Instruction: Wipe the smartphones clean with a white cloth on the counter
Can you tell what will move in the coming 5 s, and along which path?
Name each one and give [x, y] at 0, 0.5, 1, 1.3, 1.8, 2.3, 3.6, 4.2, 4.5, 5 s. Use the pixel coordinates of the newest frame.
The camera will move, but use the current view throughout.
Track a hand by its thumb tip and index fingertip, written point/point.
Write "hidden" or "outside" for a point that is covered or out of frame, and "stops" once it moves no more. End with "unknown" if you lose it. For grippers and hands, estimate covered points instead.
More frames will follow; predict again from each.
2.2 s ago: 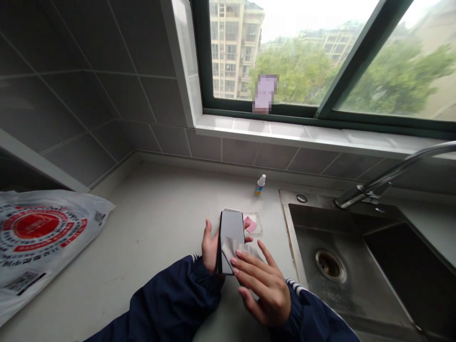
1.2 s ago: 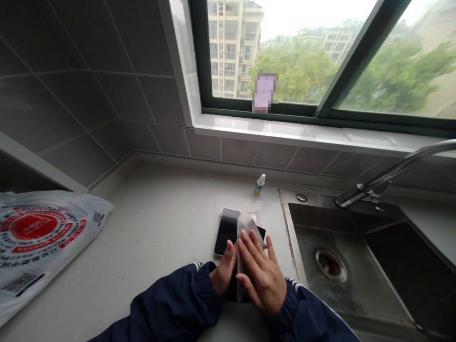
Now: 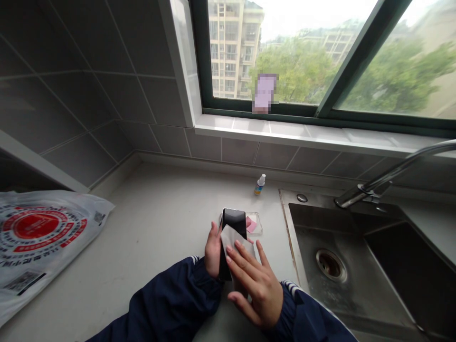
black square-cornered smartphone: [234, 243] [227, 239] [233, 241] [234, 242] [230, 240] [238, 245] [242, 249] [233, 241] [232, 241] [244, 263]
white cloth: [236, 244] [233, 247] [232, 254] [233, 255] [232, 249] [233, 246] [236, 244] [230, 251] [230, 249] [247, 236]
left hand: [217, 220]/[245, 218] [208, 217]/[241, 219] [214, 223]/[243, 224] [215, 225]/[243, 230] [213, 219]/[242, 218] [219, 227]/[249, 234] [223, 231]/[253, 233] [213, 224]/[241, 224] [212, 222]/[244, 221] [229, 236]/[250, 224]
right hand: [230, 294]/[227, 259] [236, 282]/[227, 268] [234, 283]/[223, 277] [235, 285]/[222, 278] [241, 279]/[228, 271] [233, 284]/[223, 266] [231, 287]/[226, 258] [225, 314]/[219, 273] [231, 304]/[223, 266] [241, 274]/[241, 241]

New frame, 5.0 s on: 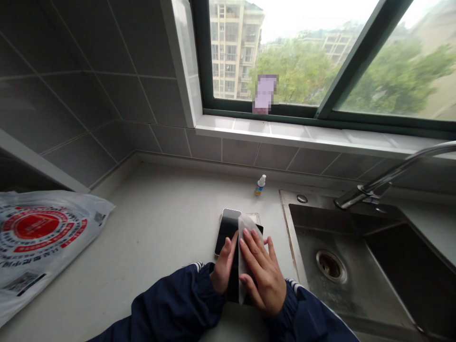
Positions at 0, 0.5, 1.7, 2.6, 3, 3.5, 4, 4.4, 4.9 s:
black square-cornered smartphone: [244, 264] [239, 257] [247, 267] [238, 244] [229, 241] [246, 266] [244, 260] [244, 260] [247, 262]
white cloth: [247, 237] [249, 236] [255, 248] [234, 246] [235, 241] [254, 243] [255, 244] [255, 240] [260, 244]
left hand: [230, 237]/[250, 225] [225, 234]/[245, 221] [240, 247]/[253, 230] [221, 233]/[248, 230] [213, 220]/[239, 216] [240, 242]/[253, 226] [237, 238]/[250, 224] [236, 241]/[247, 224] [240, 243]/[250, 226]
right hand: [241, 275]/[242, 241] [242, 270]/[242, 240] [254, 255]/[260, 228] [228, 294]/[225, 260] [240, 276]/[231, 254] [254, 252]/[256, 227] [257, 248]/[258, 226] [258, 247]/[262, 223] [263, 238]/[260, 224]

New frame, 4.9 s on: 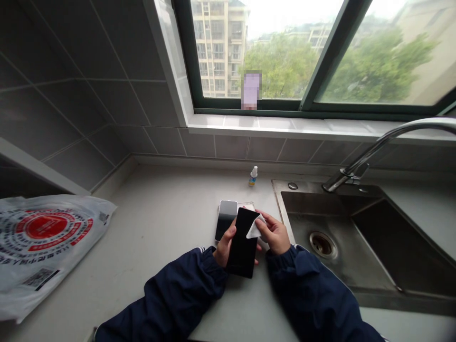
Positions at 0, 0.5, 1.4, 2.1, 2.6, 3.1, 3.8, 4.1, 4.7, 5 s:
white cloth: [255, 227] [255, 227] [259, 222] [259, 222] [260, 223] [258, 223] [260, 221] [260, 220] [258, 218] [237, 222]
left hand: [236, 225]/[246, 212] [239, 226]/[247, 214] [242, 229]/[250, 217] [246, 231]/[252, 219] [246, 230]/[250, 218] [243, 228]/[248, 215] [242, 228]/[249, 214] [241, 228]/[249, 214] [240, 226]/[246, 212] [231, 220]/[240, 212]
right hand: [257, 220]/[255, 210] [257, 222]/[250, 228] [261, 217]/[256, 221] [260, 217]/[257, 222] [261, 217]/[256, 220] [261, 217]/[256, 221] [264, 215]/[258, 216] [264, 215]/[258, 217] [258, 225]/[257, 209] [237, 249]/[236, 224]

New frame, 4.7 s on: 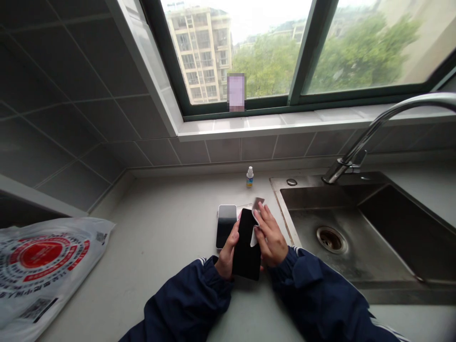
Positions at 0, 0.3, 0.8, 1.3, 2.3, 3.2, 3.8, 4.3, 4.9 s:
black square-cornered smartphone: [248, 244] [246, 238] [247, 249] [229, 227] [237, 231] [240, 238] [242, 243] [237, 233] [244, 231]
white cloth: [256, 220] [235, 226] [245, 223] [228, 247] [234, 240] [246, 230] [254, 220] [262, 239] [266, 251]
left hand: [238, 231]/[244, 215] [229, 226]/[239, 216] [237, 233]/[252, 221] [207, 219]/[227, 209] [219, 222]/[232, 212] unknown
right hand: [258, 228]/[254, 210] [238, 256]/[233, 229] [247, 243]/[242, 220] [232, 275]/[221, 255] [230, 278]/[226, 241] [240, 251]/[243, 221] [254, 231]/[254, 209] [261, 219]/[258, 227] [252, 229]/[250, 232]

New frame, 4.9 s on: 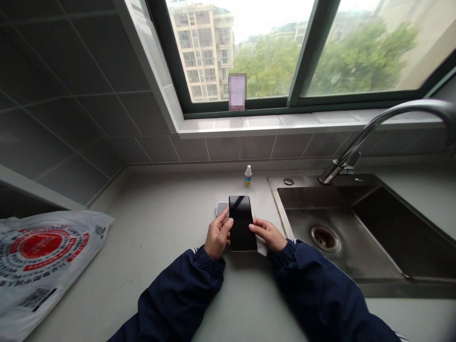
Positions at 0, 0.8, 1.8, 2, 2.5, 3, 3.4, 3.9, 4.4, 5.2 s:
black square-cornered smartphone: [242, 223] [249, 214] [246, 211] stops
rounded smartphone with light-colored edges: [222, 211] [225, 222] [226, 224] [230, 225] [234, 229] [236, 232] [235, 236] [236, 237] [236, 238] [237, 234]
white cloth: [261, 246] hidden [267, 227] [264, 221] [247, 220] [241, 223] [240, 219] [241, 218] [248, 215] [236, 227]
left hand: [233, 218]/[231, 206] [235, 226]/[212, 204] [221, 217]/[233, 215] [215, 214]/[237, 216] [221, 217]/[242, 218] [228, 221]/[248, 231] [230, 222]/[249, 244] [230, 223]/[251, 240] [233, 224]/[252, 246] [222, 217]/[244, 219]
right hand: [249, 225]/[247, 228] [256, 214]/[255, 209] [263, 211]/[263, 206] [265, 209]/[265, 203] [242, 245]/[236, 226] [252, 235]/[241, 230] [250, 232]/[241, 227] [248, 231]/[242, 219] [243, 237]/[240, 215] [236, 254]/[226, 233]

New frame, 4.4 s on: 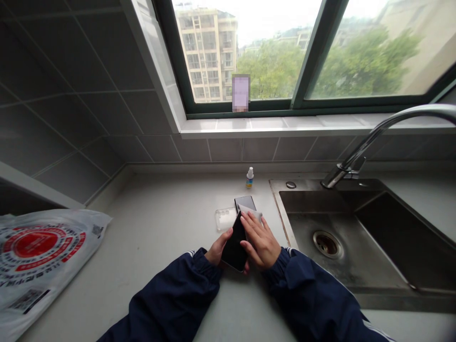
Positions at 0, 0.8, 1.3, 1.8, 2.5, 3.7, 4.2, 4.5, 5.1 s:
white cloth: [250, 219] [238, 231] [239, 230] [228, 240] [246, 228] [240, 228] [244, 225] [243, 227] [241, 229]
left hand: [234, 227]/[253, 251] [223, 220]/[245, 222] [222, 221]/[243, 220] [215, 219]/[241, 228] unknown
right hand: [244, 241]/[242, 218] [237, 259]/[227, 237] [231, 260]/[228, 232] [224, 283]/[217, 256] [241, 244]/[240, 220] [236, 255]/[231, 233] [242, 245]/[237, 224] [238, 253]/[234, 228] [236, 253]/[232, 229]

